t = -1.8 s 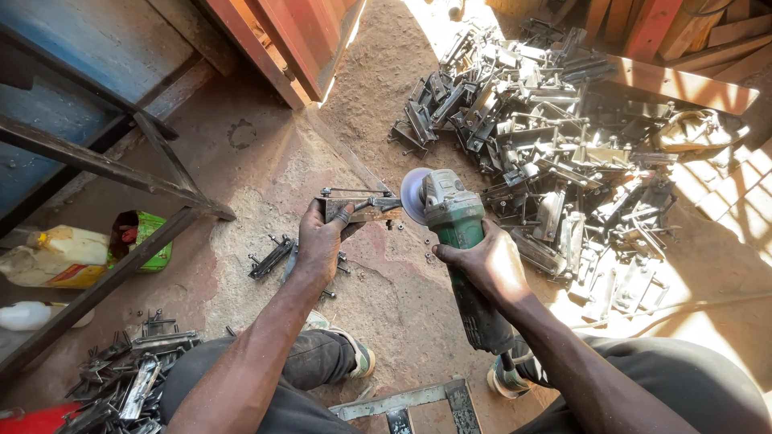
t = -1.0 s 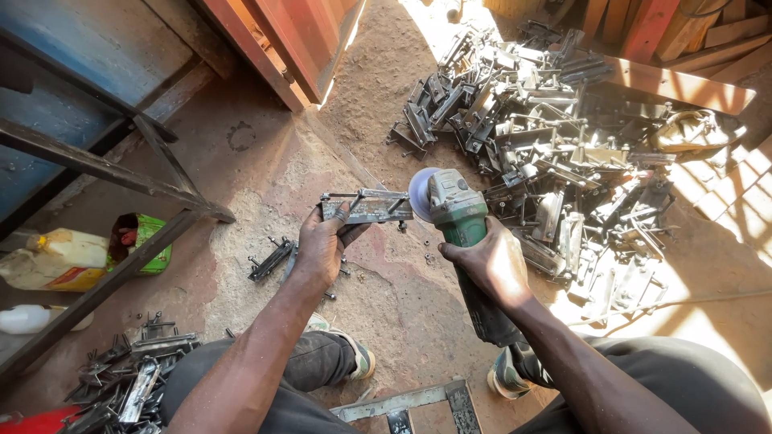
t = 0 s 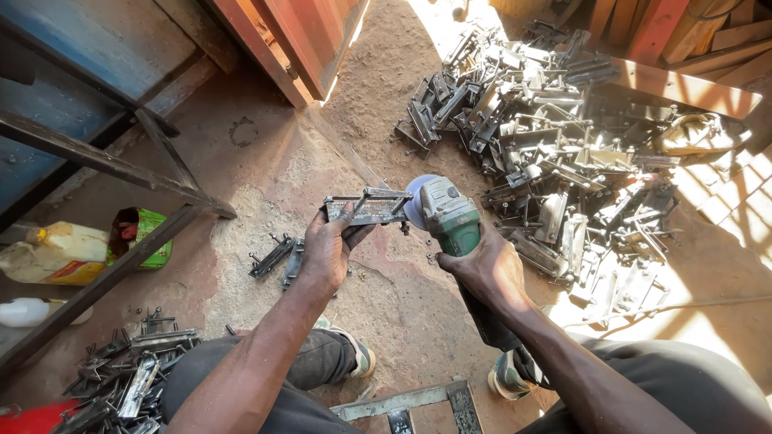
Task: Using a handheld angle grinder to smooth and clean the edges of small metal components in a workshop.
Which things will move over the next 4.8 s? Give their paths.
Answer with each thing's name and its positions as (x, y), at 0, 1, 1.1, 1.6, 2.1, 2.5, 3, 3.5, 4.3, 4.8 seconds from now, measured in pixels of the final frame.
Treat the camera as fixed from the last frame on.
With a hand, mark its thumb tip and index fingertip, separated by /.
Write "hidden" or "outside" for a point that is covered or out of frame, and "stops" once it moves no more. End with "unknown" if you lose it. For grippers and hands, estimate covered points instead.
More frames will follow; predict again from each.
green angle grinder: (460, 240) (456, 246) (454, 243) (456, 245) (478, 233) (484, 226) (488, 222) (487, 225) (456, 242) (458, 238)
metal bracket with bolts: (368, 209) (362, 206) (360, 206) (362, 207) (359, 206) (360, 198) (344, 222) (380, 264) (377, 261) (384, 264)
left hand: (352, 206)/(347, 201) (346, 204)/(341, 202) (345, 203)/(340, 202) (346, 205)/(340, 202) (350, 201)/(338, 204) (348, 198)/(332, 188) (326, 205)/(319, 199) (393, 251)/(384, 235) (398, 250)/(375, 243) (400, 251)/(379, 246)
right hand: (434, 255)/(464, 230) (425, 265)/(456, 241) (424, 262)/(456, 235) (425, 263)/(460, 238) (445, 245)/(480, 231) (451, 239)/(483, 228) (451, 235)/(484, 226) (451, 240)/(481, 228) (427, 270)/(460, 237) (434, 263)/(466, 230)

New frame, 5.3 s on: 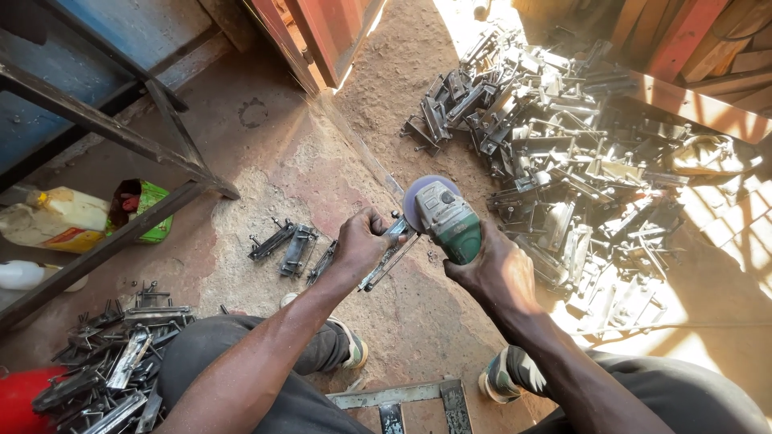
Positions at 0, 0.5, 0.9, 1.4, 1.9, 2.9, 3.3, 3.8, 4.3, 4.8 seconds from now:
green angle grinder: (462, 241) (463, 239) (456, 240) (525, 214) (608, 242) (627, 222) (617, 220) (613, 222) (604, 227) (517, 228)
metal bracket with bolts: (387, 253) (385, 248) (382, 249) (359, 227) (345, 260) (376, 291) stops
metal bracket with bolts: (548, 260) (548, 260) (548, 260) (548, 260) (548, 260) (536, 268) (536, 271) (540, 279) (526, 283) (380, 297)
left hand: (401, 240)/(382, 235) (397, 237)/(378, 234) (396, 236)/(377, 232) (364, 233)/(350, 231) (344, 263)/(348, 262) (493, 297)/(493, 292) (503, 290)/(515, 273) (516, 298)/(501, 286) (523, 290)/(516, 292) (381, 261)/(375, 259)
right hand: (437, 261)/(468, 231) (433, 266)/(468, 239) (435, 268)/(464, 244) (490, 236)/(527, 207) (578, 262)/(607, 238) (593, 240)/(628, 228) (580, 238)/(612, 227) (582, 240)/(613, 225) (575, 244)/(602, 229) (491, 241)/(511, 219)

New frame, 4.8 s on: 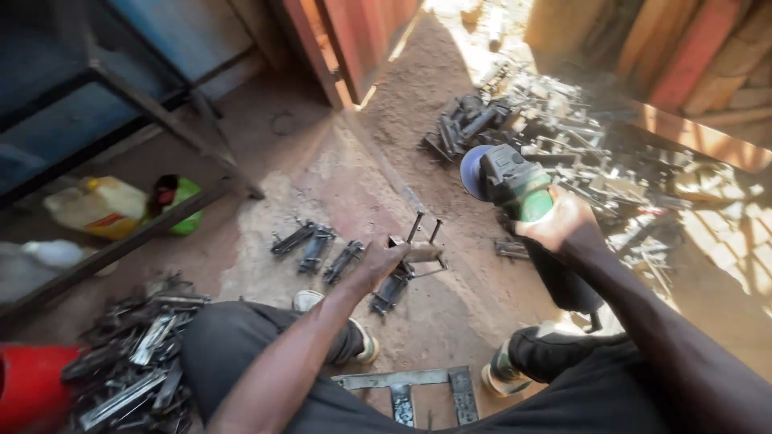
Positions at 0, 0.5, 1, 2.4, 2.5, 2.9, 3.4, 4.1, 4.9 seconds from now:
green angle grinder: (533, 210) (460, 270) (469, 274) (462, 264) stops
metal bracket with bolts: (417, 251) (336, 280) (355, 256) (375, 236) (371, 234) (369, 234) (372, 232) (376, 235) (382, 239)
left hand: (411, 246)/(404, 247) (368, 277)/(370, 261) (376, 244)/(380, 245) (379, 229)/(378, 233) (380, 230)/(379, 233) (379, 232)/(375, 235) (382, 231)/(377, 234) (384, 236)/(379, 238) (383, 236)/(375, 242)
right hand: (510, 220)/(528, 203) (432, 291)/(453, 263) (443, 290)/(464, 266) (437, 278)/(456, 263) (436, 277)/(456, 262) (431, 277)/(450, 263) (430, 273)/(452, 261) (439, 269)/(460, 254) (443, 271)/(462, 256)

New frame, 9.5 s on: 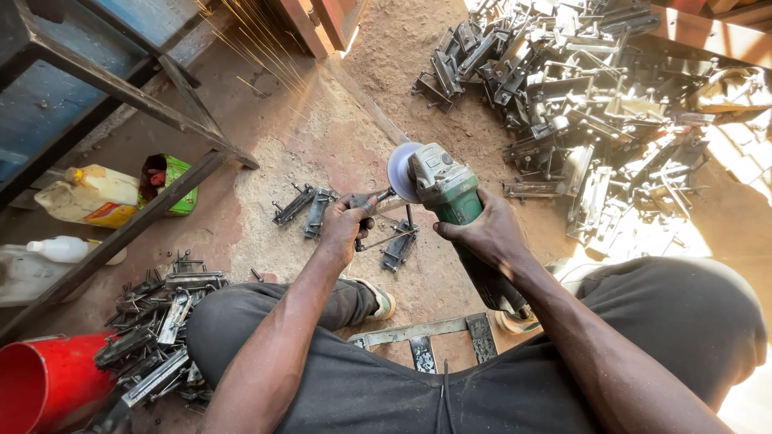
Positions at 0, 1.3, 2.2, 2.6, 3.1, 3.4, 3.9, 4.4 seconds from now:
green angle grinder: (460, 209) (479, 201) (478, 198) (477, 200) (470, 198) (467, 202) (478, 200) (469, 206)
left hand: (378, 198)/(372, 203) (375, 194)/(371, 199) (375, 193)/(372, 196) (374, 193)/(371, 196) (374, 192)/(371, 196) (375, 194)/(374, 196) (368, 189)/(366, 197) (354, 181)/(358, 197)
right hand: (432, 228)/(453, 203) (447, 213)/(474, 199) (444, 212)/(473, 196) (444, 213)/(473, 197) (445, 215)/(471, 196) (444, 218)/(468, 198) (445, 214)/(472, 198) (443, 222)/(473, 197)

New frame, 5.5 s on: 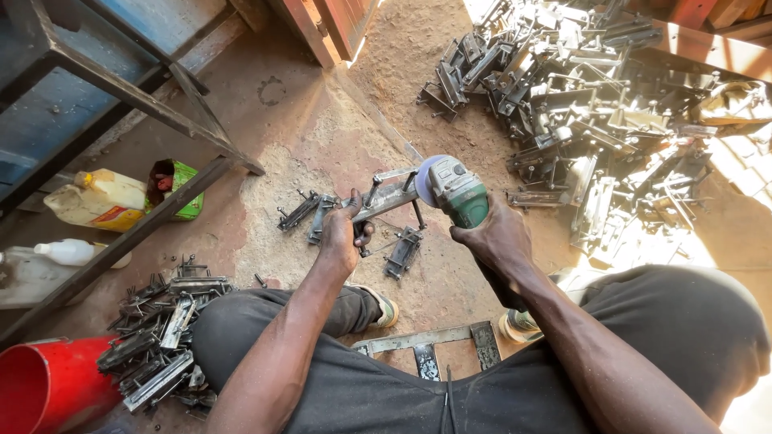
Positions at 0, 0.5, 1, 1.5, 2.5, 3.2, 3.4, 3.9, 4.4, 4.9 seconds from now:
left hand: (357, 188)/(360, 206) (362, 190)/(365, 208) (366, 192)/(367, 210) (359, 190)/(362, 210) (356, 189)/(362, 209) (359, 190)/(362, 208) (360, 192)/(362, 211) (362, 194)/(362, 212) (366, 191)/(372, 209) (368, 193)/(375, 210)
right hand: (448, 228)/(479, 206) (449, 229)/(479, 205) (451, 224)/(479, 200) (447, 230)/(475, 205) (447, 236)/(473, 212) stops

